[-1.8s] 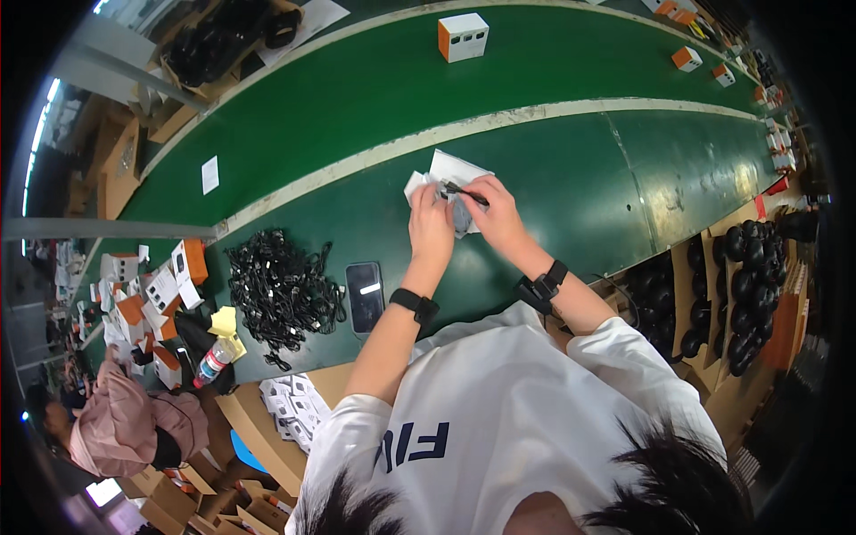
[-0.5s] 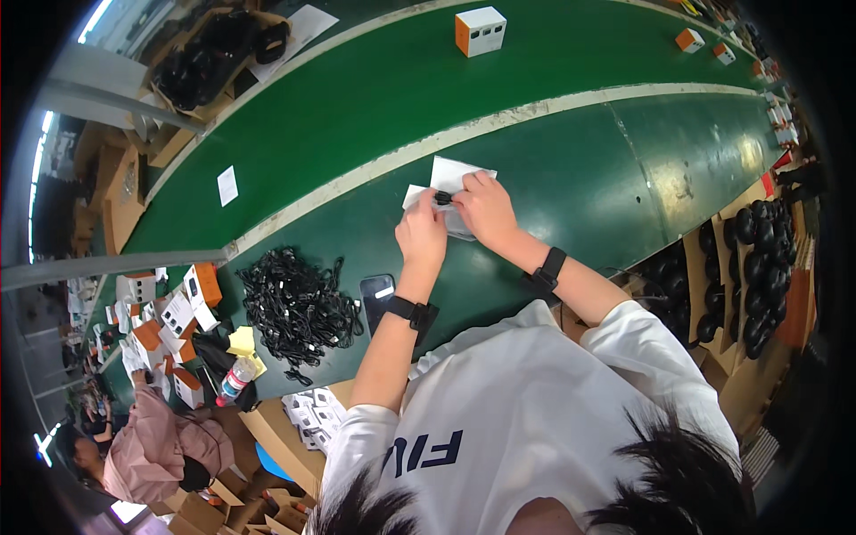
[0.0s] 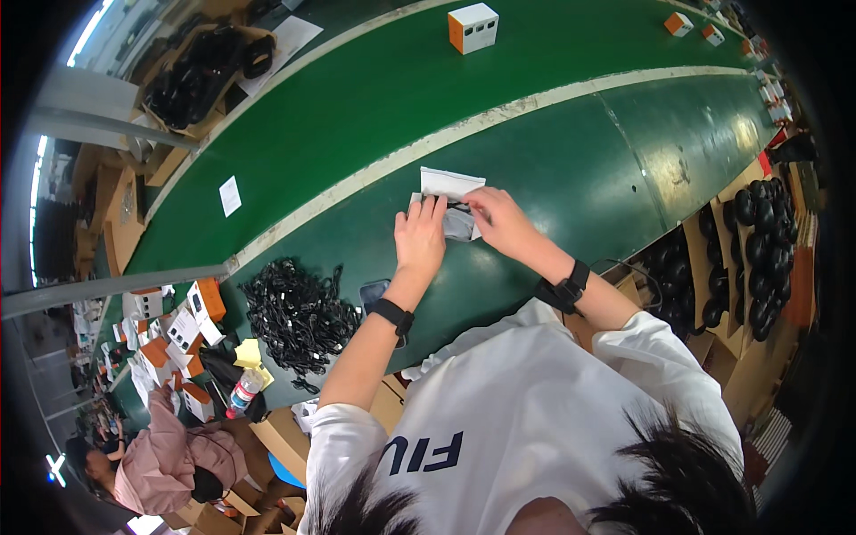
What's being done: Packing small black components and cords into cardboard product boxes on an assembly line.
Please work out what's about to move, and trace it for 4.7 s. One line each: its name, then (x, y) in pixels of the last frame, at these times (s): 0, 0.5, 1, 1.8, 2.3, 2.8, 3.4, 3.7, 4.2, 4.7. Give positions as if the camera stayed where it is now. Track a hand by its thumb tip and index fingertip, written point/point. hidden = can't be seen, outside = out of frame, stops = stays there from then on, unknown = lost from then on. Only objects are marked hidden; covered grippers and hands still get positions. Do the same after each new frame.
white and orange product box: (451, 207) (450, 207) (447, 219) (452, 228) (451, 228) (459, 228) (430, 230) (305, 268) (363, 82) (416, 59)
white paper leaflet: (230, 197) (230, 197) (230, 197) (230, 197) (230, 197) (230, 197) (230, 197) (230, 197) (230, 197) (279, 117)
left hand: (438, 224)/(441, 203) (439, 225)/(448, 203) (438, 225)/(430, 206) (445, 245)/(438, 217) (454, 248)/(457, 220) (465, 255)/(465, 215) (432, 252)/(423, 210) (322, 280)/(288, 257) (384, 98)/(363, 72) (331, 127)/(304, 126)
right hand: (474, 218)/(467, 208) (464, 229)/(472, 207) (466, 225)/(479, 196) (468, 248)/(464, 227) (471, 248)/(466, 232) (478, 254)/(475, 241) (472, 240)/(464, 229) (469, 234)/(458, 226) (484, 225)/(475, 223) (454, 204)/(445, 192)

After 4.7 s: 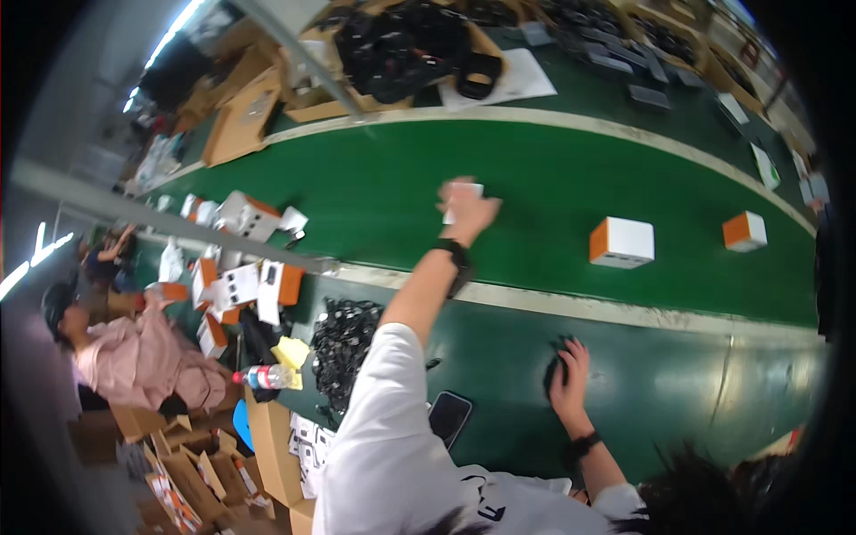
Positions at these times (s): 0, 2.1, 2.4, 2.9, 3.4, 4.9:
white paper leaflet: (463, 202) (320, 229) (321, 232) (324, 205) (275, 454) hidden
bundled black cord: hidden hidden hidden (309, 253) (309, 253) (326, 251)
left hand: (489, 208)/(461, 185) (327, 226)/(296, 226) (328, 228)/(293, 223) (325, 197)/(312, 201) (275, 445)/(262, 430) (349, 254)/(316, 251)
right hand: (554, 367)/(556, 353) (549, 363)/(551, 345) (548, 363)/(550, 345) (548, 360)/(549, 341) (545, 349)/(547, 332) (543, 353)/(545, 334)

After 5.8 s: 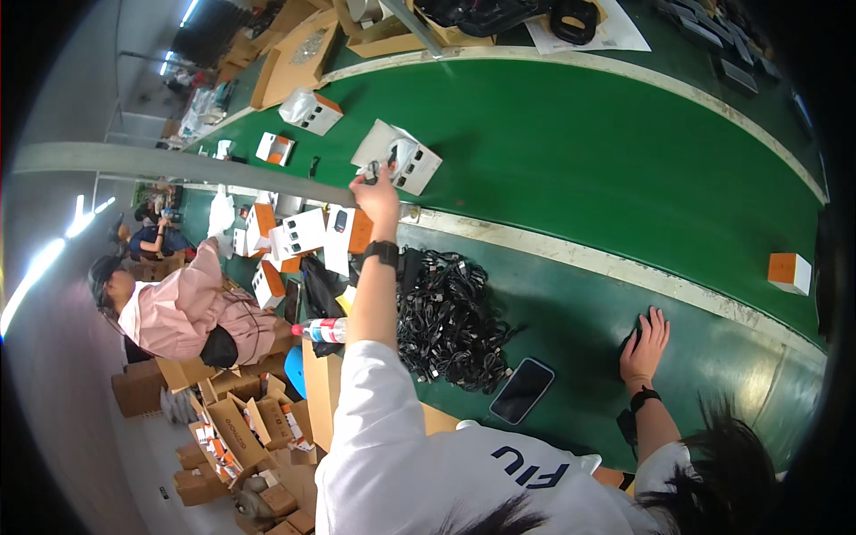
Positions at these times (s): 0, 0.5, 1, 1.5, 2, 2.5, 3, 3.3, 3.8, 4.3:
white and orange product box: (400, 158) (436, 147) (593, 312) (613, 343) (612, 337) (619, 331) (621, 319) (619, 329) (612, 323) (610, 326)
bundled black cord: (370, 174) (398, 163) (554, 331) (563, 385) (586, 387) (586, 381) (587, 376) (587, 373) (591, 377) (609, 373)
bundled black cord: hidden (437, 145) (593, 307) (612, 343) (618, 334) (618, 328) (625, 318) (624, 322) (615, 320) (624, 325)
left hand: (382, 165)/(360, 177) (406, 155)/(410, 169) (565, 303)/(561, 313) (568, 337)/(578, 312) (584, 339)/(589, 328) (590, 345)/(598, 328) (584, 312)/(593, 301) (581, 329)/(590, 322) (575, 332)/(589, 325) (584, 334)/(592, 324)
right hand: (637, 335)/(643, 316) (639, 336)/(645, 317) (599, 370)/(603, 355) (561, 382)/(571, 348) (624, 351)/(625, 340) (625, 342)/(627, 326) (629, 335)/(631, 320) (630, 335)/(632, 321) (624, 334)/(624, 318) (632, 337)/(633, 325)

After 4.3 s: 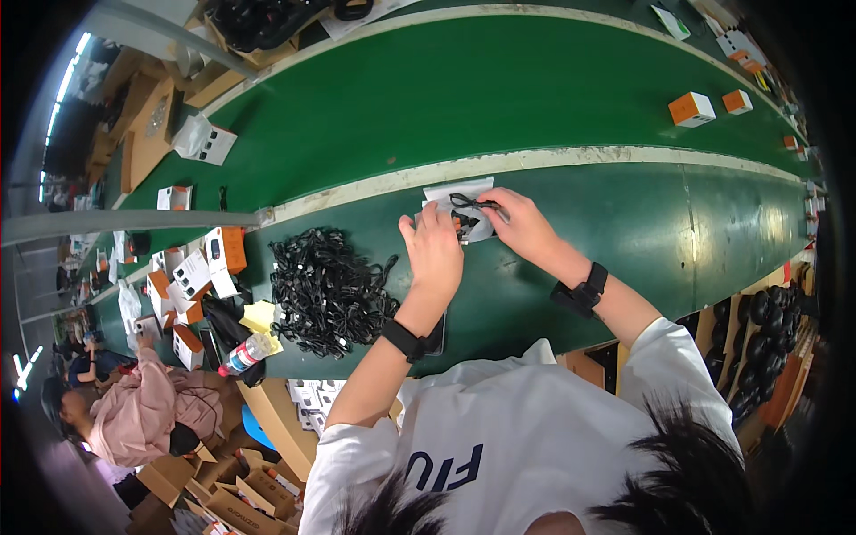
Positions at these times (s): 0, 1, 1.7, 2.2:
bundled black cord: (461, 235) (443, 222) (459, 246) (463, 246)
left hand: (444, 233)/(445, 220) (444, 212)/(433, 220) (463, 236)/(456, 236) (468, 231)/(459, 233)
right hand: (487, 210)/(482, 200) (487, 202)/(483, 190) (482, 211)/(474, 204) (497, 220)/(500, 195)

